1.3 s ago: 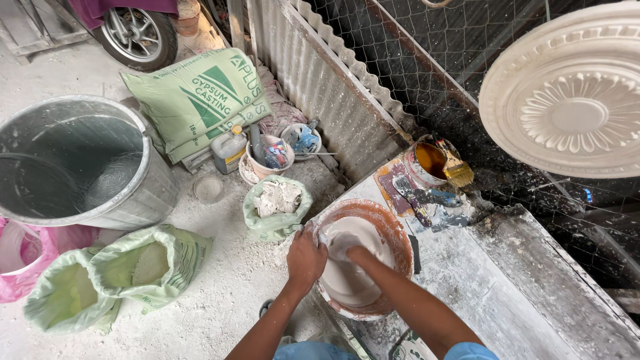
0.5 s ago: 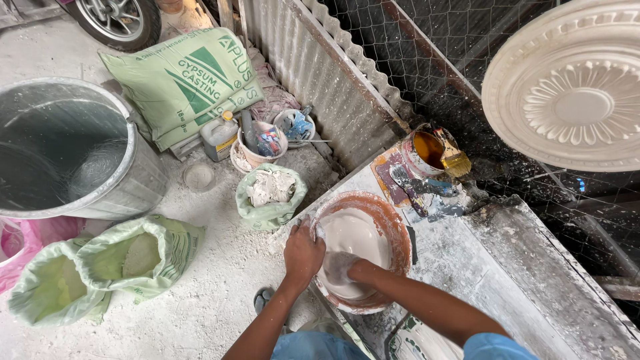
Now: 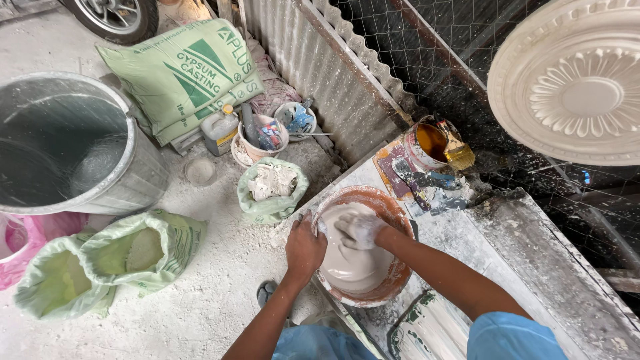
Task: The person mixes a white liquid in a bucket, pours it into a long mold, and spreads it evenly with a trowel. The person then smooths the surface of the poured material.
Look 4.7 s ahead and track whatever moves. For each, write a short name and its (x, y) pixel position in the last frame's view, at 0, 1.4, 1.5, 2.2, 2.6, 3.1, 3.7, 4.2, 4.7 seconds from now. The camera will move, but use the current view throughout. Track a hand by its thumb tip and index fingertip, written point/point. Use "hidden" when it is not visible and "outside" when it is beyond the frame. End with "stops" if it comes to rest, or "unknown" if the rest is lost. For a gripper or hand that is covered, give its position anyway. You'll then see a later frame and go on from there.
right hand: (342, 240)/(339, 225) (342, 248)/(348, 249) (335, 242)/(341, 248) (327, 243)/(328, 242) (348, 239)/(351, 239) (326, 269)/(330, 264) (355, 251)/(363, 247) (321, 235)/(327, 236) (347, 258)/(351, 259)

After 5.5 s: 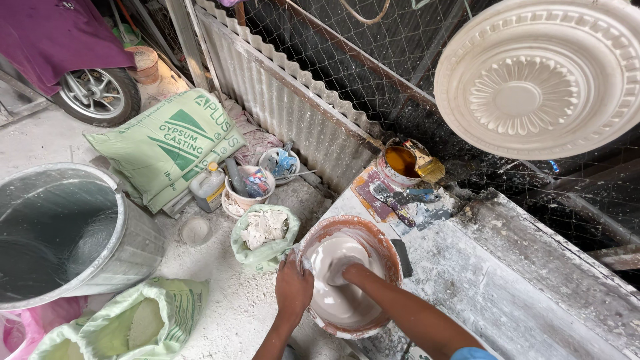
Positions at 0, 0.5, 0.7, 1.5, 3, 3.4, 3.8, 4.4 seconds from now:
left hand: (306, 271)/(294, 259) (305, 274)/(290, 255) (305, 272)/(292, 255) (304, 273)/(289, 255) (310, 273)/(294, 256) (310, 272)/(293, 255) (304, 281)/(292, 259) (297, 282)/(288, 267)
right hand: (336, 276)/(338, 275) (347, 287)/(350, 284) (324, 278)/(327, 273) (317, 299)/(321, 292) (344, 294)/(357, 301) (338, 257)/(335, 264) (341, 270)/(345, 273) (414, 271)/(419, 274)

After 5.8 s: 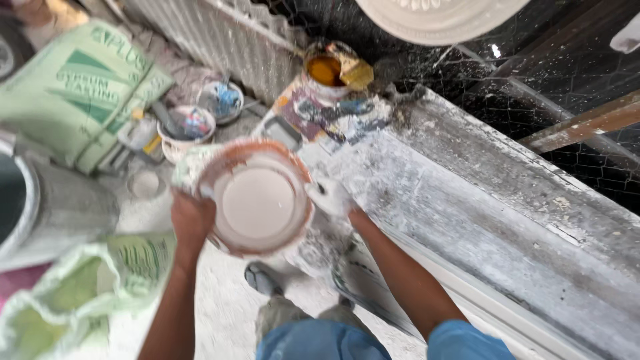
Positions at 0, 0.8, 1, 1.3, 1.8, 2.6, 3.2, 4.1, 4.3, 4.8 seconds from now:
orange plastic bucket: (256, 198) (331, 221) (336, 223) (336, 225) (332, 225) (338, 223) (347, 225) (376, 231) (384, 234) (423, 257)
left hand: (202, 198)/(180, 189) (288, 242)/(279, 226) (297, 247)/(292, 236) (299, 252)/(299, 245) (299, 258)/(298, 256) (306, 255)/(306, 249) (319, 256)/(319, 251) (355, 262)/(352, 254) (364, 263)/(362, 255) (414, 291)/(408, 278)
right hand: (308, 187)/(317, 193) (378, 212)/(380, 217) (380, 214)/(380, 218) (375, 215)/(376, 218) (371, 216)/(374, 219) (380, 210)/(380, 214) (387, 216)/(390, 222) (416, 225)/(415, 230) (424, 227)/(422, 232) (463, 251)/(458, 253)

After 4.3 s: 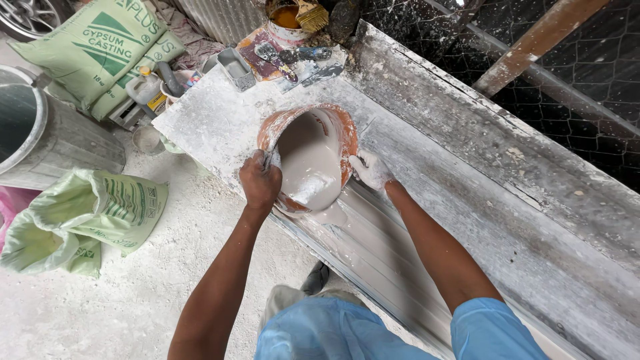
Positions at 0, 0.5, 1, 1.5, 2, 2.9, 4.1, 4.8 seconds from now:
orange plastic bucket: (307, 158) (342, 185) (403, 231) (479, 296) outside outside outside outside
left hand: (269, 166)/(266, 158) (309, 196)/(303, 181) (377, 249)/(375, 237) (468, 329)/(468, 325) outside outside outside outside
right hand: (350, 159)/(351, 167) (385, 184)/(382, 189) (442, 228)/(438, 231) (506, 284)/(501, 286) (588, 347)/(580, 348) outside outside outside

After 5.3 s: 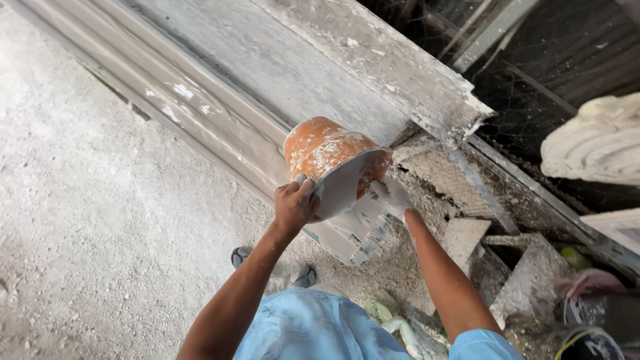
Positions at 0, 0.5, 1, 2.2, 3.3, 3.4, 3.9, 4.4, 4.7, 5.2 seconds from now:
orange plastic bucket: (335, 166) (276, 134) (183, 77) outside outside outside outside outside outside outside
left hand: (315, 194)/(311, 187) (254, 166)/(245, 158) (150, 104)/(138, 95) outside outside outside outside outside outside outside
right hand: (373, 185)/(372, 188) (320, 147)/(318, 149) (236, 104)/(240, 109) outside outside outside outside outside outside outside

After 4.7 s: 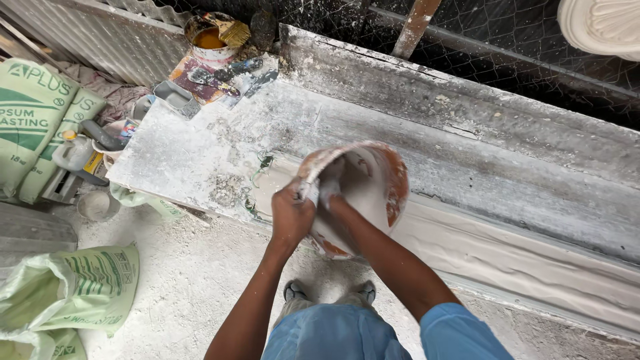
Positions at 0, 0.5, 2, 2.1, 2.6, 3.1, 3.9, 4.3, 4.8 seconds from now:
orange plastic bucket: (353, 198) (345, 176) (243, 182) (243, 186) (294, 179) (367, 158) (342, 159) (376, 177) (398, 187)
left hand: (304, 198)/(308, 182) (314, 188)/(314, 174) (207, 209)/(211, 223) (207, 212)/(210, 226) (271, 189)/(267, 185) (340, 147)/(335, 132) (302, 167)/(302, 163) (336, 176)/(336, 158) (352, 181)/(357, 163)
right hand: (302, 181)/(301, 179) (339, 158)/(344, 151) (354, 170)/(349, 177) (344, 163)/(346, 170) (339, 183)/(320, 164) (352, 170)/(343, 172) (430, 182)/(421, 187) (365, 149)/(374, 138) (378, 160)/(379, 142)

